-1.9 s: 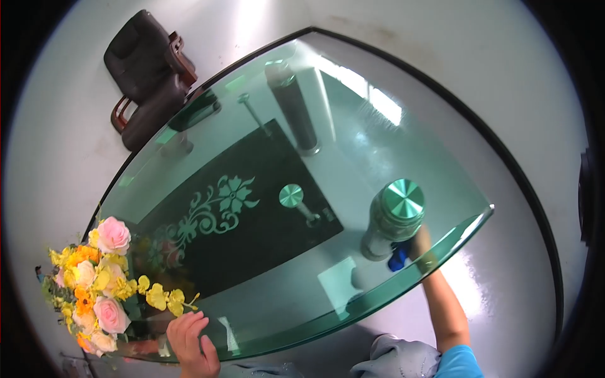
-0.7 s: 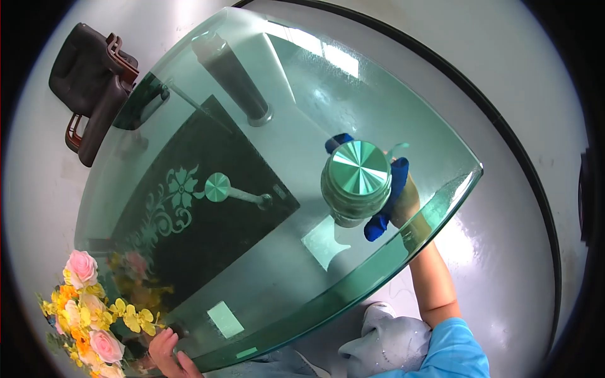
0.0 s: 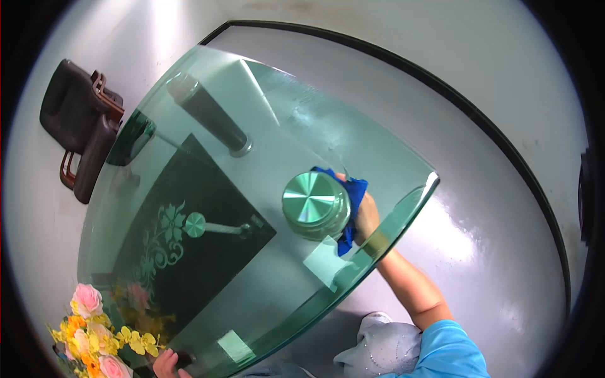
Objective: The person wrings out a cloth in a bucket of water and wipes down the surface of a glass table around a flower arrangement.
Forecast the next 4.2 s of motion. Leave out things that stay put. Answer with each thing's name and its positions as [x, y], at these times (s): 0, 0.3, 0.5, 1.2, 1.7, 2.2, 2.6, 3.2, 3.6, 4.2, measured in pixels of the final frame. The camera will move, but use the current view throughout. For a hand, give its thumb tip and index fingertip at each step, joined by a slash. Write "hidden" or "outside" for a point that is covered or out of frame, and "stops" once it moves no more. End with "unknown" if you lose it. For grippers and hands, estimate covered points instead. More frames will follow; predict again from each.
blue cloth: [352, 200] [404, 193] [348, 265] [321, 287] [315, 282] [394, 188] [335, 229] [201, 347] [200, 348] outside
left hand: [185, 371]/[174, 355] [186, 372]/[174, 355] [182, 369]/[171, 354] [178, 367]/[173, 355] [181, 369]/[172, 355] [181, 368]/[173, 355] [182, 371]/[175, 357] outside/[177, 374] [239, 367]/[215, 351] outside
right hand: [356, 179]/[336, 174] [421, 179]/[398, 175] [361, 230]/[344, 238] [333, 253]/[316, 266] [327, 255]/[313, 264] [409, 214]/[405, 187] [359, 275]/[351, 245] [234, 377]/[211, 354] [260, 333]/[230, 318] [289, 287]/[278, 264]

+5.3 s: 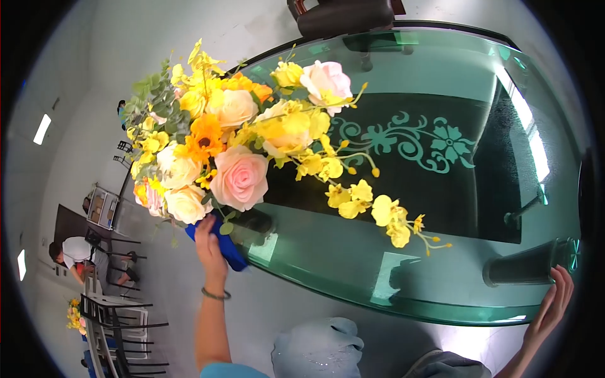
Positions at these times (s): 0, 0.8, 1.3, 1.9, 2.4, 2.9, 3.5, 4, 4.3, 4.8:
blue cloth: [223, 244] [462, 301] [489, 324] hidden hidden [524, 261] [565, 250] hidden [577, 206] [552, 272]
left hand: [216, 234]/[216, 221] [463, 333]/[484, 317] [472, 337]/[491, 266] [524, 314]/[557, 232] [517, 123]/[533, 109] [488, 222]/[496, 205] [546, 185]/[562, 165] [484, 76]/[499, 77] [516, 82]/[519, 90] [467, 280]/[486, 275]
right hand: [555, 288]/[556, 272] [476, 364]/[524, 321] [534, 320]/[538, 306] unknown

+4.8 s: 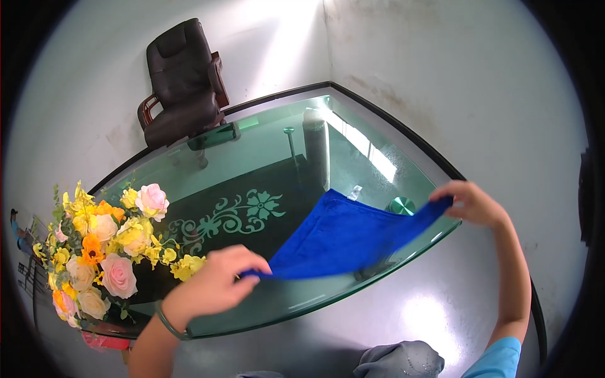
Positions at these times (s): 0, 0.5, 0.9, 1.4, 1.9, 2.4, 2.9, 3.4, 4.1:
blue cloth: [342, 238] [327, 247] [300, 256] [283, 215] [274, 195] [252, 207] [236, 243] [206, 275] [195, 281]
yellow orchid sprig: [189, 267] [189, 267] [208, 291] [159, 311] [147, 301] stops
left hand: [254, 280]/[264, 271] [266, 308]/[270, 286] [209, 286]/[203, 283] [162, 326]/[171, 335] [150, 325]/[157, 326] stops
right hand: [447, 211]/[435, 197] [382, 199]/[363, 174] [303, 285]/[289, 257] [277, 242]/[269, 215] [268, 215]/[269, 190] [250, 226]/[251, 201] [241, 258]/[234, 232] [214, 298]/[195, 274] [199, 302]/[188, 279]

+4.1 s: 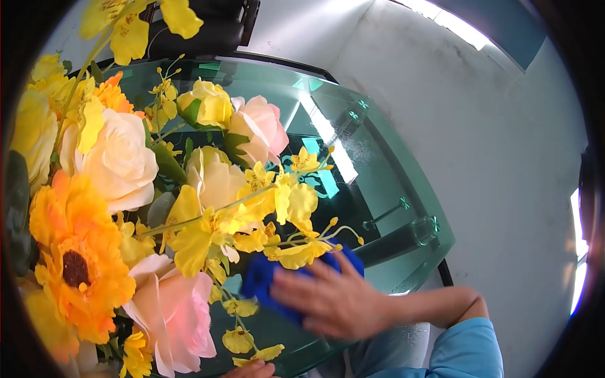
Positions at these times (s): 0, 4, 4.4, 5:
blue cloth: [298, 282] hidden [444, 232] [379, 265]
yellow orchid sprig: [246, 347] hidden [263, 336] [257, 358]

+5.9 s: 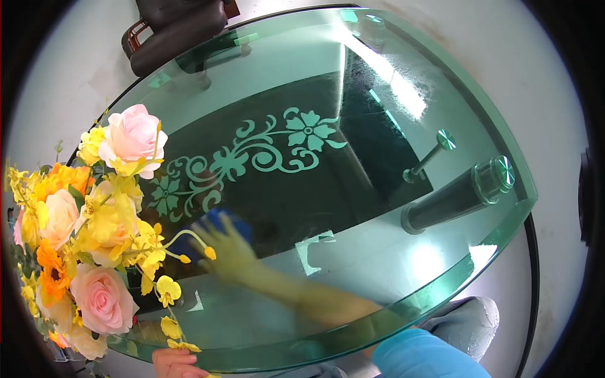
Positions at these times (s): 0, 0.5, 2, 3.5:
blue cloth: [223, 232] [366, 138] [389, 150] [228, 204]
left hand: [194, 373]/[200, 370] [197, 372]/[203, 371] [179, 364]/[185, 370] [186, 370]/[193, 374]
right hand: [204, 260]/[198, 233] [336, 147]/[344, 129] [393, 155]/[384, 142] [228, 211]/[223, 190]

